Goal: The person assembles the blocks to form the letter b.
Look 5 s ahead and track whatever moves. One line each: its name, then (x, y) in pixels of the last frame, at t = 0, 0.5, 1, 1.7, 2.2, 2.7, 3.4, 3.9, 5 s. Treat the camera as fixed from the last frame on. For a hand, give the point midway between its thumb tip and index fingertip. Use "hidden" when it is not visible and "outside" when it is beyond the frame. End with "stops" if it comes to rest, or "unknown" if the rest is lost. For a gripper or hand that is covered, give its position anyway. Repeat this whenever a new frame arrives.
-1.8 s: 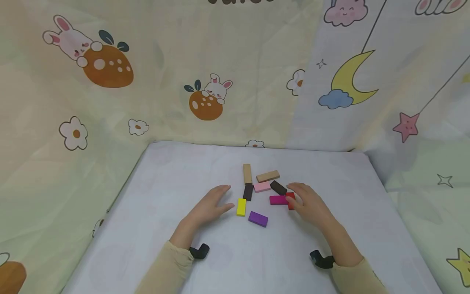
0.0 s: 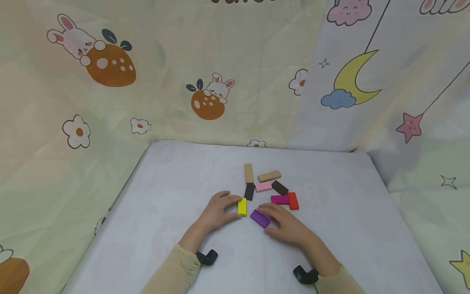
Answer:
yellow block: (242, 207) (241, 216) (243, 225) stops
purple block: (260, 218) (260, 220) (260, 217) (259, 216) (256, 214) (246, 211) (247, 200) (243, 208) (242, 208)
left hand: (243, 209) (242, 218) (244, 228) stops
right hand: (262, 221) (261, 220) (261, 219) (260, 218) (257, 215) (248, 213) (248, 203) (244, 211) (245, 211)

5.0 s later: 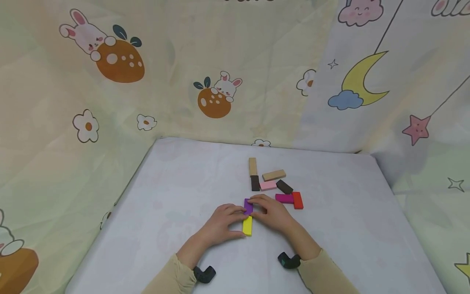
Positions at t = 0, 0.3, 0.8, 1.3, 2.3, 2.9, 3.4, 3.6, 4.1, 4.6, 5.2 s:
light pink block: (268, 185) (268, 185) (268, 185) (274, 185) (286, 183) stops
dark brown block: (284, 187) (284, 187) (284, 187) (287, 185) (296, 183) stops
right hand: (250, 209) (251, 209) (252, 198) (257, 193) (260, 179) (253, 176) (251, 167) (252, 166) (252, 167) stops

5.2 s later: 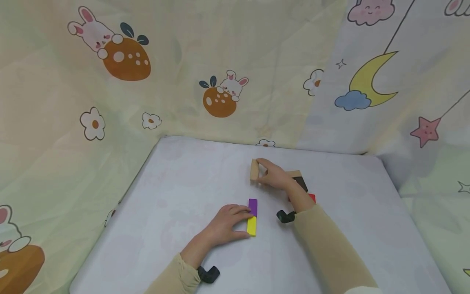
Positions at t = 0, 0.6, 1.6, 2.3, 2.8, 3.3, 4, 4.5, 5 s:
plain wooden block: (254, 171) (253, 184) stops
plain wooden block: (295, 174) (295, 174) (295, 174) (295, 174) (295, 174) (295, 174) (297, 173) (275, 170) (275, 170)
dark brown block: hidden (275, 175) (275, 175) (275, 175) (276, 183) hidden hidden (277, 186) (287, 182)
light pink block: (291, 184) (291, 184) (291, 184) (291, 184) (291, 184) (291, 184) (299, 183) (304, 181) (304, 181)
dark brown block: (302, 184) (302, 184) (302, 184) (302, 184) (302, 184) (302, 184) (310, 181) (316, 178) (316, 178)
right hand: (258, 170) (257, 184) (257, 188) (261, 184) (271, 185) (266, 179) (279, 178) (271, 183) (282, 181)

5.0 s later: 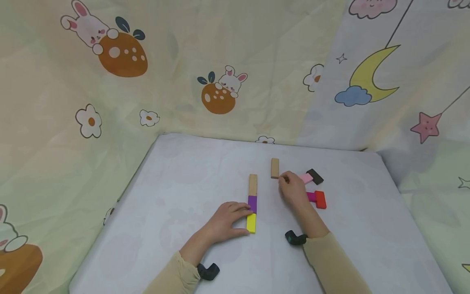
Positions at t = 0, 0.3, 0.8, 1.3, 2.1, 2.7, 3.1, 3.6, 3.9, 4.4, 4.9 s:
plain wooden block: (275, 167) (275, 167) (275, 168) (275, 168) (275, 167) (274, 166) (274, 165) (268, 163) (264, 163) (257, 164) (255, 164)
right hand: (281, 179) (280, 171) (278, 166) (277, 166) (277, 166) (276, 165) (276, 164) (270, 162) (266, 162) (259, 163) (257, 164)

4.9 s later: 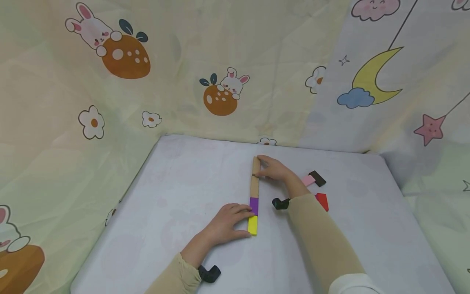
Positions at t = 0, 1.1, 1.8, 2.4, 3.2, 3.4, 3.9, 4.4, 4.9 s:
magenta block: (305, 197) (305, 197) (305, 197) (305, 198) (306, 199) (306, 200) (305, 201) (304, 201) (293, 197)
right hand: (258, 165) (259, 166) (268, 171) (295, 197) (310, 202) (312, 202) (311, 204) (310, 204) (298, 199)

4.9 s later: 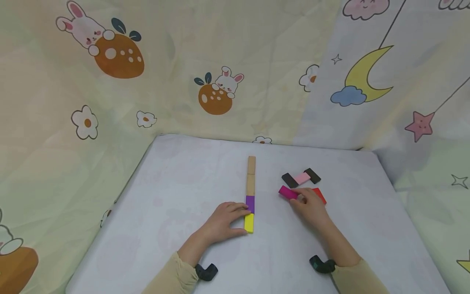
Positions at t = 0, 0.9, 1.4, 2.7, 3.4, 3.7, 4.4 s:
magenta block: (288, 194) (267, 181) (264, 180) stops
right hand: (293, 196) (272, 182) (268, 181) (268, 182) (268, 181) (268, 180) (299, 191)

